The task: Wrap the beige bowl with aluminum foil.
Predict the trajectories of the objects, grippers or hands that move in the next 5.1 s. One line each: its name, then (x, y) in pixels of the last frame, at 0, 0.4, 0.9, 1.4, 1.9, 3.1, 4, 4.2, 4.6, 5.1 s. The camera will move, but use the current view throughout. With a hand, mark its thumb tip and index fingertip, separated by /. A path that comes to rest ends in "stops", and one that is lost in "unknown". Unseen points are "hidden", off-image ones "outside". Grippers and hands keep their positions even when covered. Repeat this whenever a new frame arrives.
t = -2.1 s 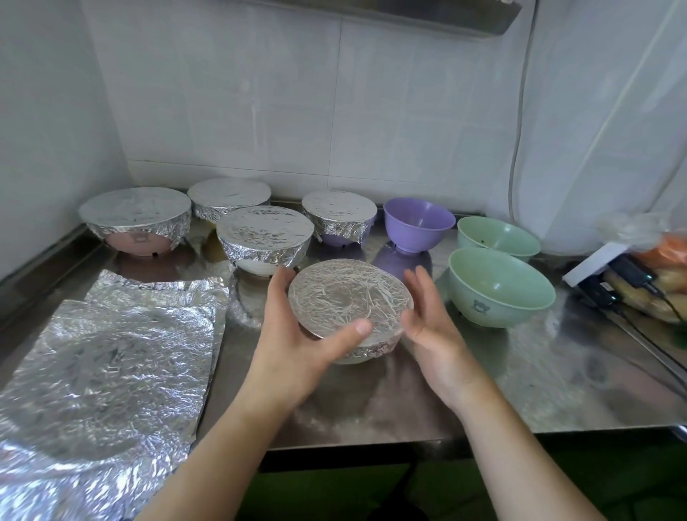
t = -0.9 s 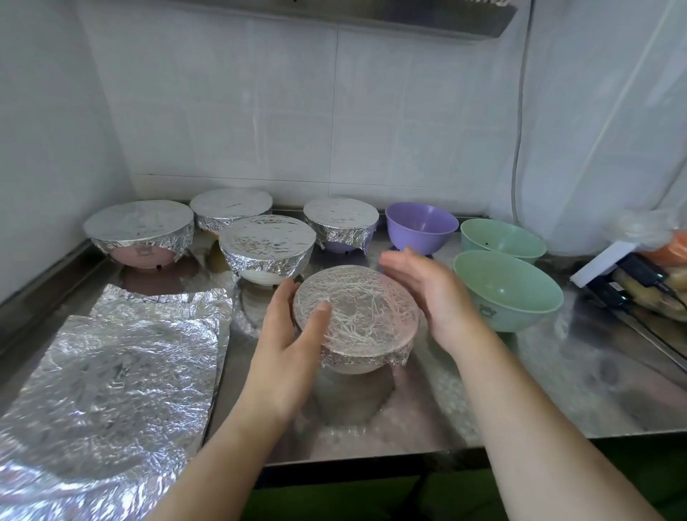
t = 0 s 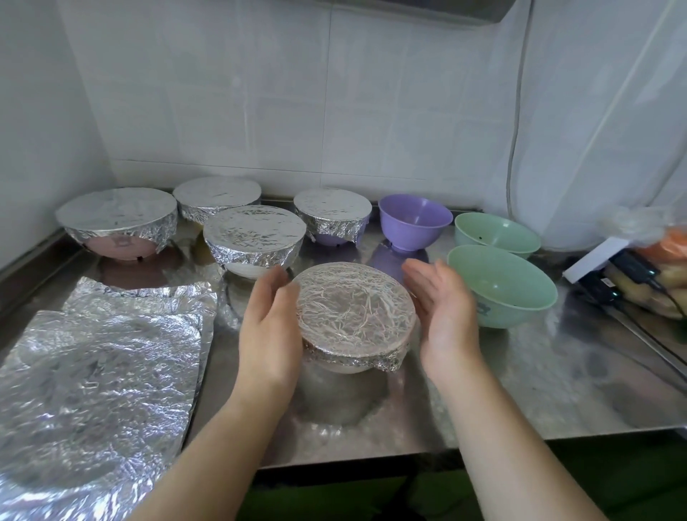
foil-covered beige bowl: (352, 317) (356, 318) (356, 318) (360, 319) (359, 318) (352, 321) (352, 328) (352, 330) (355, 317) (361, 264)
left hand: (293, 284)/(291, 264) (307, 277)/(324, 261) (299, 283)/(325, 269) (299, 287)/(324, 279) (299, 289)/(325, 282) (303, 278)/(328, 284) (276, 303)/(296, 297) (293, 330)/(310, 321) (310, 326)/(314, 315) (329, 263)/(329, 283)
right hand: (429, 263)/(404, 263) (411, 285)/(381, 283) (444, 297)/(421, 287) (415, 303)/(395, 291) (392, 321)/(401, 302) (407, 285)/(374, 287) (423, 319)/(401, 318) (420, 334)/(399, 329) (413, 327)/(401, 327) (405, 272)/(393, 271)

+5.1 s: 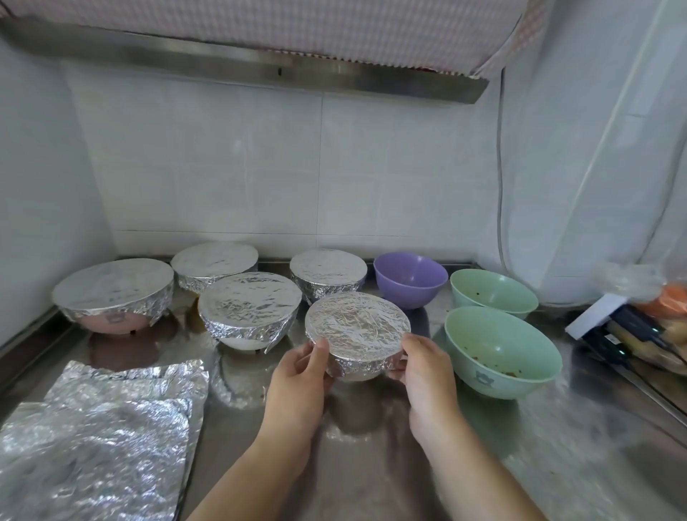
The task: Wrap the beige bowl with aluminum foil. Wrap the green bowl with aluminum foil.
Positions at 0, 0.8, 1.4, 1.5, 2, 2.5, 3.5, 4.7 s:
green bowl: (501, 351) (501, 351) (498, 352) (497, 352) (426, 405) (295, 436) (308, 404) hidden
aluminum foil sheet: (94, 462) (94, 462) (94, 462) (94, 462) (94, 462) (94, 462) (115, 493) (305, 413)
left hand: (324, 337)/(326, 355) (341, 373)/(347, 384) (469, 342)/(462, 348) (477, 343)/(473, 338) (378, 371)/(376, 367) (216, 413)/(230, 404) (104, 453)/(105, 390) (209, 363)/(209, 403)
right hand: (403, 340)/(391, 341) (426, 364)/(419, 361) (553, 369)/(558, 358) (545, 366)/(541, 347) (492, 409)/(479, 398) (359, 417)/(333, 408) (143, 441)/(151, 435) (366, 361)/(376, 379)

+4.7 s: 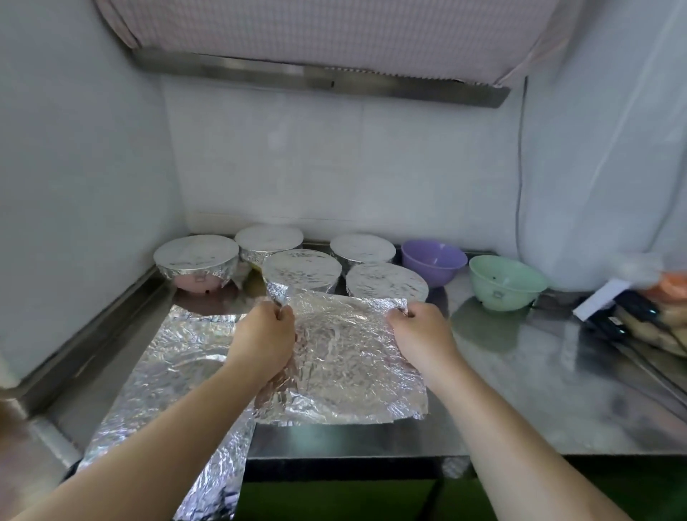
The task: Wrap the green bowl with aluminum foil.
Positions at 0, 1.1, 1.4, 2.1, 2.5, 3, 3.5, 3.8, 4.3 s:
aluminum foil sheet: (343, 360) (344, 364) (339, 366) (339, 360) (334, 355) (330, 363) (327, 362) (324, 361) (337, 376)
left hand: (282, 306)/(283, 333) (338, 328)/(330, 300) (334, 336)/(331, 303) (329, 358)/(323, 314) (336, 349)/(316, 310) (338, 353)/(319, 312) (359, 404)/(318, 312) (360, 408)/(320, 314) (348, 319)/(343, 310)
right hand: (397, 314)/(404, 326) (345, 327)/(339, 313) (343, 327)/(340, 310) (331, 321)/(329, 306) (346, 337)/(355, 302) (337, 325)/(344, 307) (337, 323)/(344, 305) (326, 325)/(339, 301) (335, 337)/(330, 306)

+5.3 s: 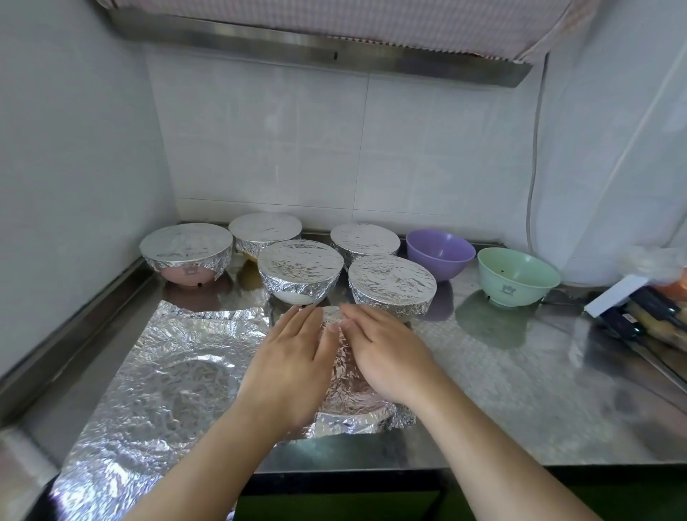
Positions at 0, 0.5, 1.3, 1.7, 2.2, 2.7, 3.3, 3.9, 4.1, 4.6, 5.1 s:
aluminum foil sheet: (342, 372) (341, 371) (350, 379) (341, 375) (343, 380) (338, 383) (343, 390) (345, 385) (339, 390) (344, 386) (334, 389)
left hand: (322, 335)/(317, 332) (324, 330)/(319, 329) (342, 321)/(337, 300) (311, 353)/(305, 343) (341, 324)/(336, 305) (309, 353)/(303, 342) (330, 342)/(326, 341) (325, 327)/(326, 337) (321, 339)/(317, 342) (332, 335)/(329, 337) (335, 319)/(337, 319)
right hand: (346, 316)/(341, 301) (344, 317)/(338, 306) (364, 347)/(357, 346) (346, 323)/(341, 309) (354, 324)/(349, 298) (346, 337)/(352, 315) (358, 340)/(353, 333) (347, 327)/(345, 311) (350, 336)/(350, 328) (343, 329)/(331, 305) (348, 349)/(347, 315)

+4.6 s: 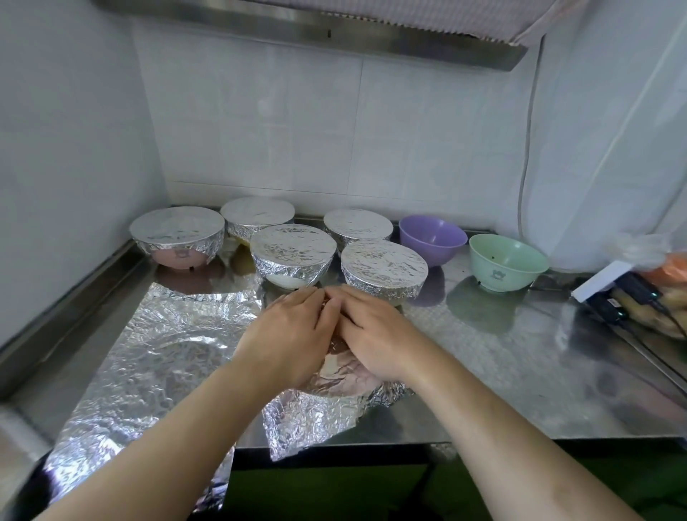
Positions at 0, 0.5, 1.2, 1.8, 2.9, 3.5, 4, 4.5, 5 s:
aluminum foil sheet: (335, 365) (326, 368) (333, 367) (331, 362) (332, 356) (331, 356) (327, 358) (328, 354) (334, 351)
left hand: (324, 315)/(321, 318) (327, 299)/(329, 301) (340, 300)/(339, 297) (325, 305)/(324, 319) (328, 304)/(328, 298) (327, 294)/(334, 293) (312, 308)/(319, 313) (314, 307)/(316, 302) (326, 311)/(301, 275)
right hand: (334, 310)/(323, 286) (340, 329)/(339, 297) (352, 324)/(341, 313) (361, 338)/(356, 340) (360, 335)/(353, 310) (366, 351)/(360, 326) (350, 324)/(345, 311) (337, 302)/(330, 295) (340, 320)/(345, 305)

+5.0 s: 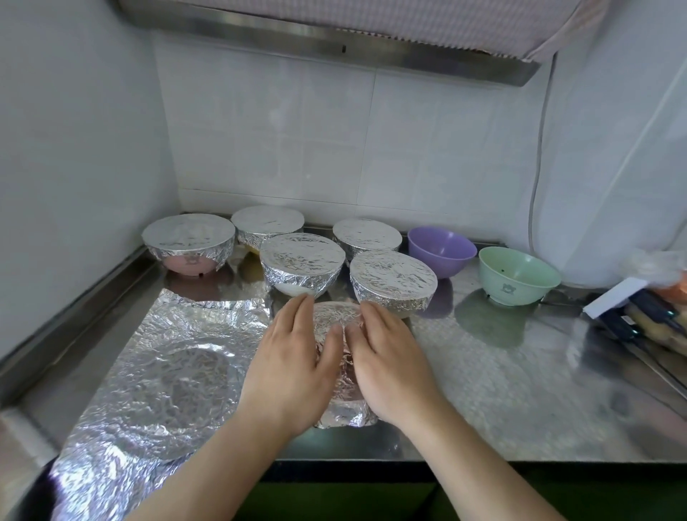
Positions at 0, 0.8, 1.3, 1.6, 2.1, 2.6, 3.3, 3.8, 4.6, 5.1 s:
aluminum foil sheet: (342, 363) (344, 355) (344, 354) (344, 354) (343, 352) (341, 351) (342, 353) (344, 353) (336, 348) (337, 346)
left hand: (337, 323)/(312, 285) (373, 423)/(302, 288) (369, 427)/(302, 292) (363, 435)/(305, 291) (360, 428)/(317, 293) (354, 431)/(305, 298) (297, 325)/(289, 300) (314, 323)/(288, 286) (365, 412)/(290, 292) (360, 413)/(290, 296)
right hand: (349, 332)/(354, 316) (348, 409)/(373, 301) (344, 428)/(374, 299) (337, 433)/(378, 297) (347, 424)/(382, 304) (346, 433)/(380, 311) (387, 326)/(384, 299) (382, 316)/(386, 289) (344, 400)/(366, 301) (333, 420)/(373, 297)

